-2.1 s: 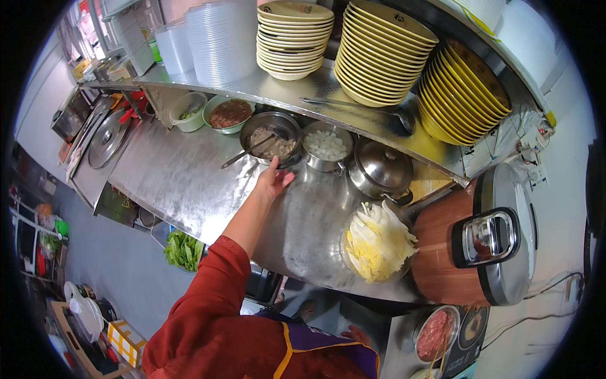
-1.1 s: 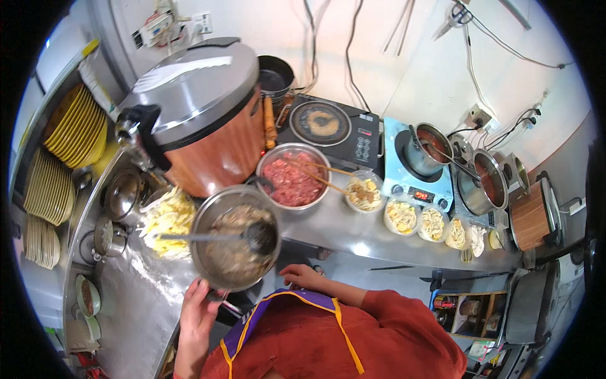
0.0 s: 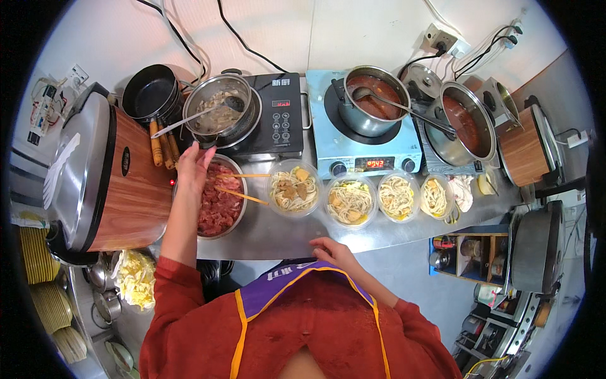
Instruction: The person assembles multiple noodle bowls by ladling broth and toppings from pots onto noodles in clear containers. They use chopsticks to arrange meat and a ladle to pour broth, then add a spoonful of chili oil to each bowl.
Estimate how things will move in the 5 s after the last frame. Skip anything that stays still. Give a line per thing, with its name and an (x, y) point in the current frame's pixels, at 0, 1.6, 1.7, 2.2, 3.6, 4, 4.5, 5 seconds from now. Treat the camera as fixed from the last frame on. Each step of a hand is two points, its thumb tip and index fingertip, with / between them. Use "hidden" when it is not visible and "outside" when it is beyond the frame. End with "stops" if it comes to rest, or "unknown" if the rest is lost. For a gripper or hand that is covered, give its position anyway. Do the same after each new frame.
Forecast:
clear plastic noodle bowl with toppings: (294, 189) (295, 191) (294, 193) (283, 223) (282, 223) (286, 194) (292, 178) (285, 179)
left hand: (196, 141)/(201, 141) (285, 209)/(269, 201) (285, 211)/(270, 201) (274, 243)/(261, 228) (272, 241)/(264, 231) (276, 221)/(268, 211) (304, 214)/(299, 208) (270, 192)/(276, 189)
right hand: (317, 252)/(313, 244) (294, 146)/(292, 145) (294, 152)/(294, 151) (284, 158)/(282, 167) (280, 158)/(280, 163) (358, 156)/(350, 154) (391, 213)/(385, 210) (429, 133)/(420, 114)

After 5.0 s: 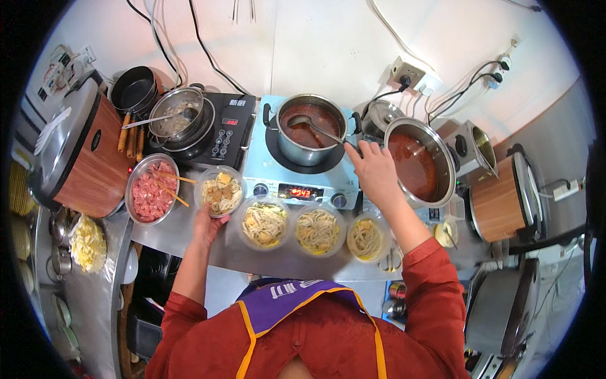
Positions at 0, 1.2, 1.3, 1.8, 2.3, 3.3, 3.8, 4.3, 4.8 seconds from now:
clear plastic noodle bowl with toppings: (221, 191) (219, 197) (220, 197) (223, 190) (227, 186) (235, 178) (237, 176) (236, 176) (254, 164)
long ladle with black handle: (333, 138) (345, 139) (344, 144) (352, 131) (344, 132) (348, 136) (342, 126) (338, 141) (343, 139)
left hand: (206, 201)/(215, 200) (200, 209)/(211, 202) (200, 208)/(211, 201) (199, 202)/(213, 194) (192, 198)/(210, 187) (211, 191)/(224, 182) (214, 189)/(225, 180) (212, 188)/(225, 180) (228, 175)/(243, 167)
right hand: (361, 168)/(352, 145) (355, 150)/(357, 154) (356, 148)/(358, 155) (378, 157)/(374, 152) (364, 154)/(362, 137) (379, 152)/(373, 155) (366, 155)/(364, 133) (362, 144)/(363, 151) (373, 149)/(373, 157)

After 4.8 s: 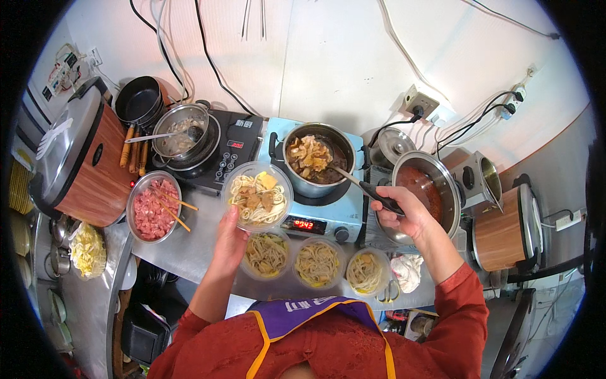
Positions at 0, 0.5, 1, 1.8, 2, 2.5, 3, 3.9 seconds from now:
long ladle with black handle: (350, 178) (356, 173) (351, 180) (301, 217) (317, 211) (312, 223) stops
left hand: (231, 206)/(246, 196) (242, 204)/(247, 196) (247, 202)/(253, 196) (245, 208)/(248, 202) (246, 211)/(249, 203) (250, 214)/(243, 202) (245, 218)/(244, 203) (240, 210)/(243, 196)
right hand: (380, 190)/(380, 198) (387, 191)/(385, 199) (397, 202)/(383, 206) (345, 274)/(343, 244) (349, 270)/(349, 242) (350, 282)/(351, 254) (347, 282)/(346, 251) (354, 281)/(355, 250)

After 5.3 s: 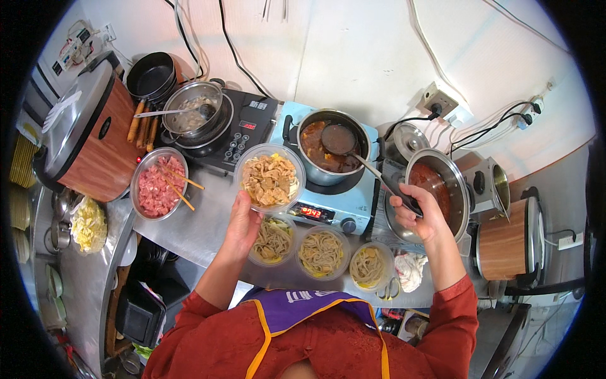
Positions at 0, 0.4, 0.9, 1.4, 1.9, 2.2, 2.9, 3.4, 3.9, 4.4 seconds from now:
long ladle with black handle: (371, 169) (348, 182) (329, 190) (363, 159) (355, 170) (364, 168) (370, 167) (375, 167) (330, 192) (324, 196)
right hand: (404, 185)/(397, 192) (400, 205)/(379, 207) (366, 245)/(362, 218) (383, 198)/(386, 178) (387, 180)/(382, 191) (396, 185)/(390, 193) (399, 191)/(387, 188) (407, 201)/(395, 193) (375, 251)/(372, 221) (374, 256)/(372, 224)

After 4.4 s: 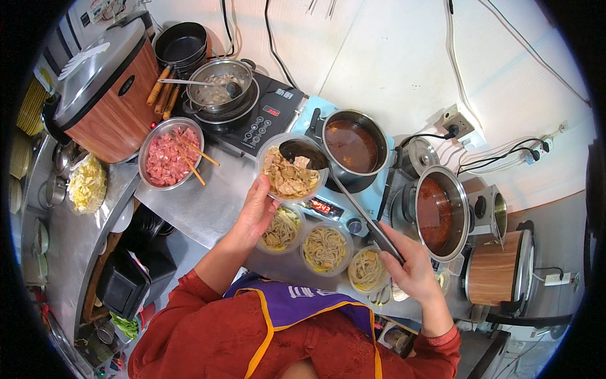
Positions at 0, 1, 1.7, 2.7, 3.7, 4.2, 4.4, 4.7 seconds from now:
long ladle with black handle: (345, 191) (379, 169) (385, 171) (347, 187) (382, 171) (365, 183) (348, 191) (342, 194)
right hand: (383, 256)/(385, 225) (395, 230)/(403, 202) (413, 188)/(405, 196) (380, 241)/(371, 221) (406, 194)/(401, 202) (413, 217)/(392, 214) (388, 237)/(374, 222) (370, 256)/(375, 224)

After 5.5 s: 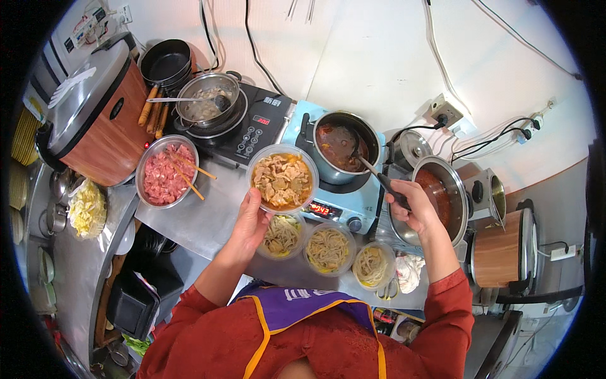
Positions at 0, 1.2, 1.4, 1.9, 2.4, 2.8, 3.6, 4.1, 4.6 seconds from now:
clear plastic noodle bowl with toppings: (282, 179) (290, 179) (291, 177) (289, 181) (265, 195) (201, 237) (188, 234) (227, 209) (246, 200)
long ladle with black handle: (370, 168) (351, 190) (354, 192) (379, 164) (360, 158) (366, 166) stops
pair of wooden chopsticks: (192, 175) (192, 175) (192, 175) (192, 175) (192, 175) (192, 175) (328, 144) (370, 155) (379, 152)
left hand: (252, 187)/(266, 181) (261, 185)/(275, 178) (262, 183)/(277, 177) (256, 188)/(275, 181) (227, 208)/(250, 196) (169, 263)/(191, 239) (152, 256)/(177, 236) (189, 220)/(214, 211) (209, 212)/(233, 201)
right hand: (394, 183)/(391, 189) (394, 235)/(380, 220) (405, 228)/(385, 220) (394, 198)/(396, 180) (363, 189)/(361, 176) (240, 165)/(219, 164) (352, 146)/(345, 147) (394, 144)/(385, 150) (394, 139)/(387, 145)

